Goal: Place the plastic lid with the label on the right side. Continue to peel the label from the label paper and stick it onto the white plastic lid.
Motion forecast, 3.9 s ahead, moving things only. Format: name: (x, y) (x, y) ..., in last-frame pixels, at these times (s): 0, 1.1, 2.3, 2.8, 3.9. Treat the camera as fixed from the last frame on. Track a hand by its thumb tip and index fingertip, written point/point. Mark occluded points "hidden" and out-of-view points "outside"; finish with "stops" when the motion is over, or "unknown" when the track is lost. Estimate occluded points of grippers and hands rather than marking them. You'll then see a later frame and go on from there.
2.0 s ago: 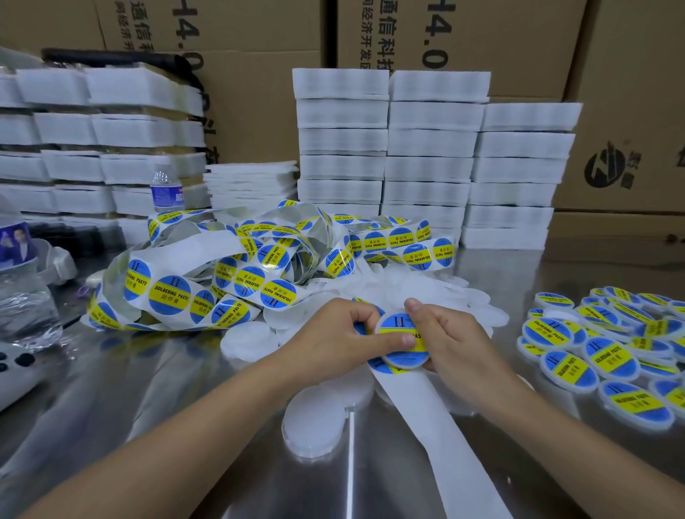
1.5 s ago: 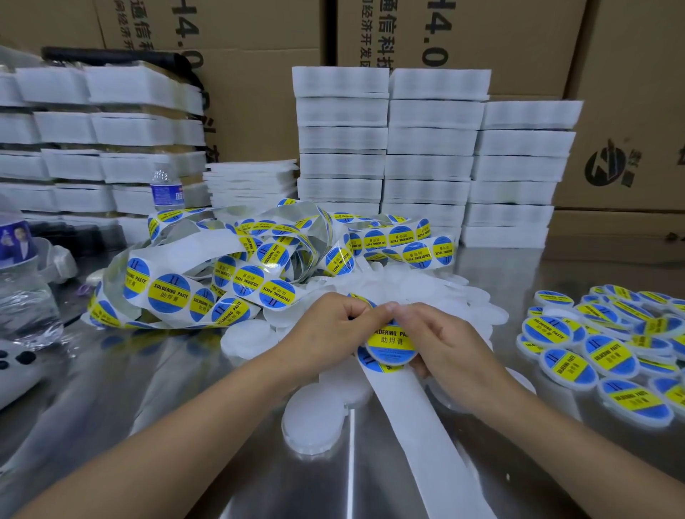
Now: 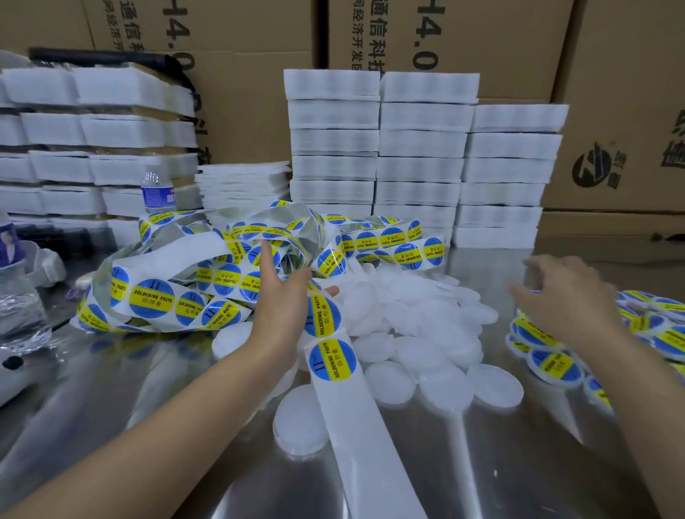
long strip of label backing paper: (330, 353) (362, 352) (357, 335) (340, 341) (344, 343)
round blue and yellow label: (332, 361) (371, 361) (423, 343) (490, 266) (487, 270)
round blue and yellow label: (321, 316) (346, 326) (336, 313) (333, 323) (336, 327)
left hand: (306, 268)/(269, 227) (321, 293)/(305, 249) (307, 286)/(300, 247) (308, 284)/(302, 245) (314, 286)/(324, 247)
right hand: (516, 282)/(527, 263) (372, 347)/(363, 343) (453, 251)/(443, 328) (490, 244)/(481, 281) (495, 318)/(480, 272)

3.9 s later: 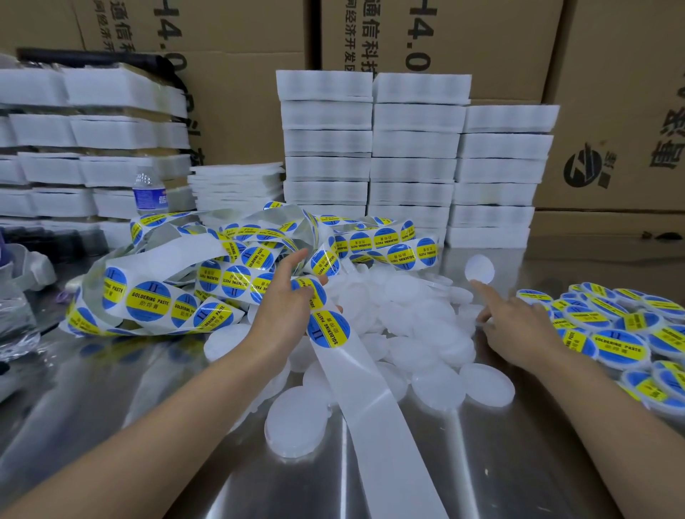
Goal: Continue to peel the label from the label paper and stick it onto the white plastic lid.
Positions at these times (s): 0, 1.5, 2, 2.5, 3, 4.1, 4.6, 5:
long strip of label backing paper: (337, 345) (374, 353) (378, 355) (377, 355) (377, 354) (397, 344) (401, 354) (400, 356)
round blue and yellow label: (479, 270) (401, 256) (400, 276) (380, 303) (378, 303) (387, 298) (405, 308) (407, 314)
round white plastic lid: hidden (376, 305) (374, 303) (378, 304) (376, 304) (387, 298) (405, 308) (407, 314)
round blue and yellow label: (329, 329) (359, 333) (363, 335) (363, 336) (363, 335) (372, 325) hidden hidden
left hand: (307, 288)/(316, 248) (357, 310)/(368, 308) (361, 308)/(365, 317) (362, 306)/(366, 316) (360, 306)/(366, 313) (370, 304)/(377, 315) (403, 336)/(402, 336) (405, 335)/(405, 340)
right hand: (488, 317)/(472, 272) (394, 307)/(395, 257) (430, 261)/(418, 281) (410, 282)/(396, 305) (413, 283)/(393, 301) (409, 270)/(398, 301) (387, 312)/(414, 322) (391, 306)/(430, 327)

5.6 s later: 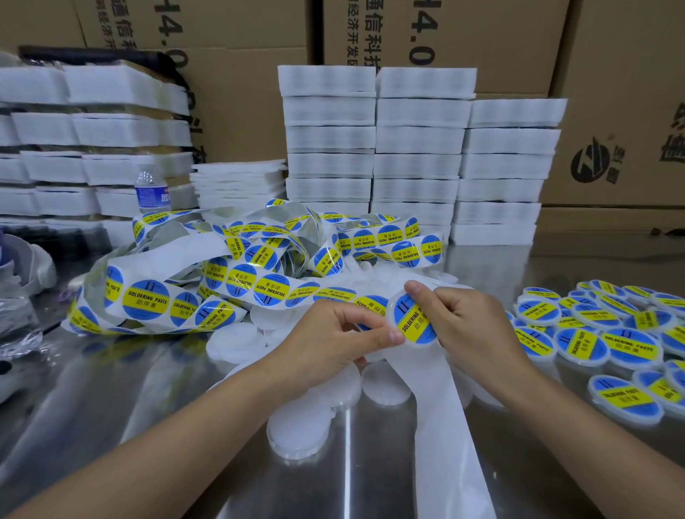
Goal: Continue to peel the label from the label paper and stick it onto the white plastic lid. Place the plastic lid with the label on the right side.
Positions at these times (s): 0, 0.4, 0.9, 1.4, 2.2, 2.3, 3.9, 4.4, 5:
long strip of label backing paper: (409, 358) (402, 353) (395, 358) (313, 336) (296, 329) (306, 339) (392, 314) (384, 297) (375, 336)
round blue and yellow label: (415, 318) (405, 315) (402, 312) (537, 282) hidden hidden hidden hidden hidden
round white plastic lid: (415, 318) (405, 315) (402, 312) (537, 282) hidden hidden hidden hidden hidden
round blue and yellow label: hidden hidden hidden (302, 318) (328, 363) (333, 390) (494, 265) (420, 280) (389, 305)
round blue and yellow label: hidden hidden hidden hidden (293, 326) (306, 339) hidden hidden hidden
left hand: (408, 334)/(410, 338) (385, 320)/(392, 330) (385, 310)/(393, 324) (276, 269)/(220, 251) (246, 243)/(190, 193) (259, 240)/(208, 185) (203, 246)/(182, 211) (236, 232)/(206, 183) (393, 314)/(402, 280)
right hand: (412, 283)/(442, 327) (425, 273)/(431, 318) (375, 338)/(389, 270) (522, 292)/(558, 258) (453, 286)/(457, 251) (413, 293)/(412, 266) (521, 271)/(489, 242) (438, 303)/(408, 259) (390, 321)/(383, 296)

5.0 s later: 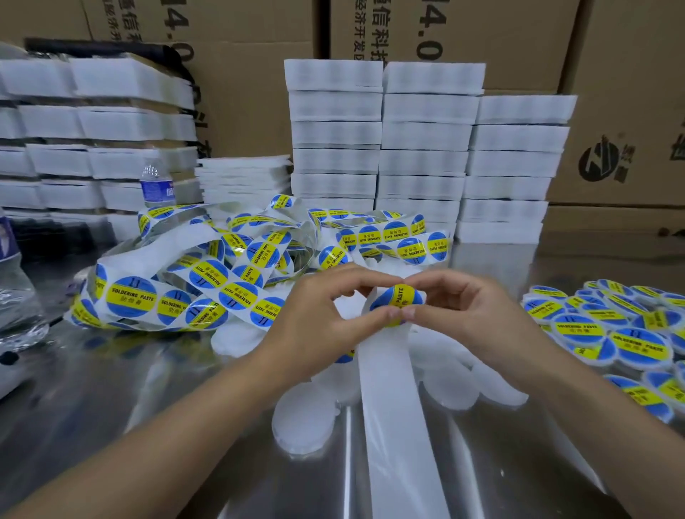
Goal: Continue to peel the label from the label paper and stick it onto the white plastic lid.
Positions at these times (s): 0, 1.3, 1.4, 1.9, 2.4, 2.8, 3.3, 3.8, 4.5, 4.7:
long strip of label backing paper: (382, 332) (379, 326) (379, 325) (370, 319) (367, 326) (371, 332) (368, 318) (359, 318) (360, 323) (367, 338)
round blue and yellow label: (397, 301) (412, 291) (412, 289) (406, 282) (406, 285) (426, 268) hidden hidden (453, 229) (438, 240)
left hand: (401, 309)/(411, 275) (393, 316)/(409, 253) (393, 311)/(407, 256) (379, 292)/(397, 254) (380, 302)/(382, 320) (391, 293)/(340, 335) (377, 299)/(371, 309) (361, 294)/(381, 264) (361, 297)/(382, 294) (392, 312)/(402, 307)
right hand: (398, 317)/(391, 292) (426, 281)/(433, 286) (428, 281)/(432, 286) (432, 284)/(427, 287) (423, 276)/(424, 279) (445, 256)/(442, 265) (412, 311)/(421, 272) (394, 359)/(402, 268) (425, 278)/(452, 228) (417, 279)/(440, 233)

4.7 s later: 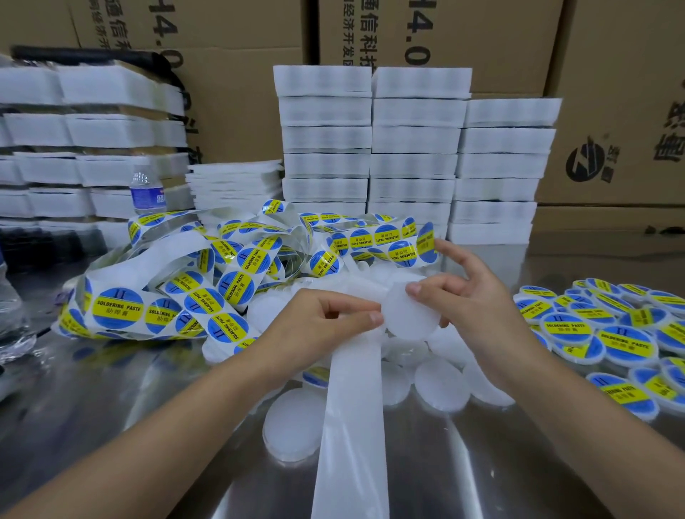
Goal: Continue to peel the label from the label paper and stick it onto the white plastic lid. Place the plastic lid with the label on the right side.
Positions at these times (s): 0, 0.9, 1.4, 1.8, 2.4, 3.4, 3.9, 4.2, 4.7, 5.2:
long strip of label backing paper: (358, 342) (352, 338) (353, 340) (352, 340) (352, 341) (358, 339) (365, 360) (368, 362) (368, 364) (367, 339)
round blue and yellow label: (426, 243) (393, 287) (387, 292) (385, 292) (388, 298) (394, 294) (404, 311) (406, 319) (406, 322) (476, 265)
round white plastic lid: (410, 311) (387, 296) (387, 295) (386, 295) (388, 298) (394, 294) (404, 311) (406, 319) (406, 322) (476, 265)
left hand: (382, 316)/(392, 311) (377, 298)/(380, 304) (379, 304)/(381, 304) (376, 301)/(380, 304) (373, 303)/(379, 306) (383, 302)/(389, 309) (394, 334)/(387, 346) (397, 336)/(390, 347) (393, 340)/(388, 349) (366, 329)/(393, 311)
right hand: (406, 283)/(428, 237) (440, 248)/(411, 285) (434, 255)/(401, 285) (434, 254)/(400, 281) (448, 252)/(410, 282) (409, 262)/(391, 272) (384, 311)/(380, 298) (392, 301)/(396, 315) (406, 281)/(418, 325) (488, 243)/(491, 276)

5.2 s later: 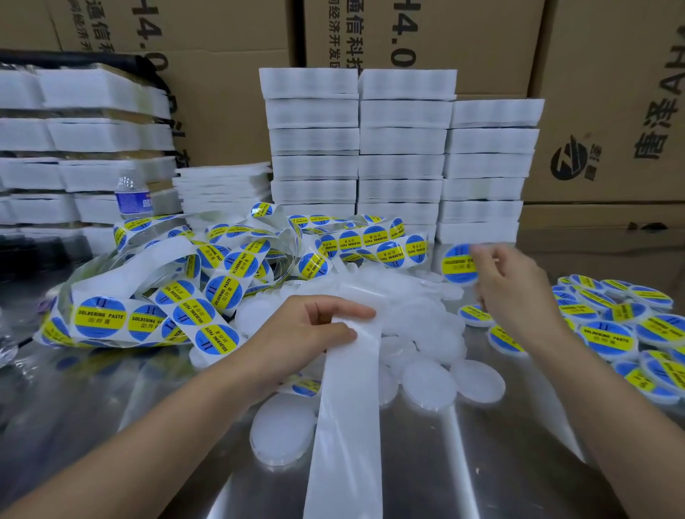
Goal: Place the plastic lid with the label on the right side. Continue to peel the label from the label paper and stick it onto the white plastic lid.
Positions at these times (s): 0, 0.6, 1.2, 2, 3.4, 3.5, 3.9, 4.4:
long strip of label backing paper: (354, 340) (355, 330) (358, 332) (358, 334) (352, 339) (345, 342) (317, 364) (314, 341)
round blue and yellow label: hidden hidden hidden hidden (376, 306) (380, 303) (397, 281) (387, 322)
left hand: (353, 330)/(379, 313) (355, 326)/(322, 301) (356, 333)/(337, 306) (355, 332)/(357, 289) (350, 331)/(362, 290) (343, 330)/(366, 286) (326, 330)/(361, 274) (309, 306)/(317, 254)
right hand: (472, 243)/(476, 275) (537, 309)/(543, 309) (493, 319)/(483, 311) (396, 279)/(371, 292) (387, 300)/(388, 301) (391, 294)/(394, 300) (413, 273)/(413, 283) (406, 321)/(396, 334)

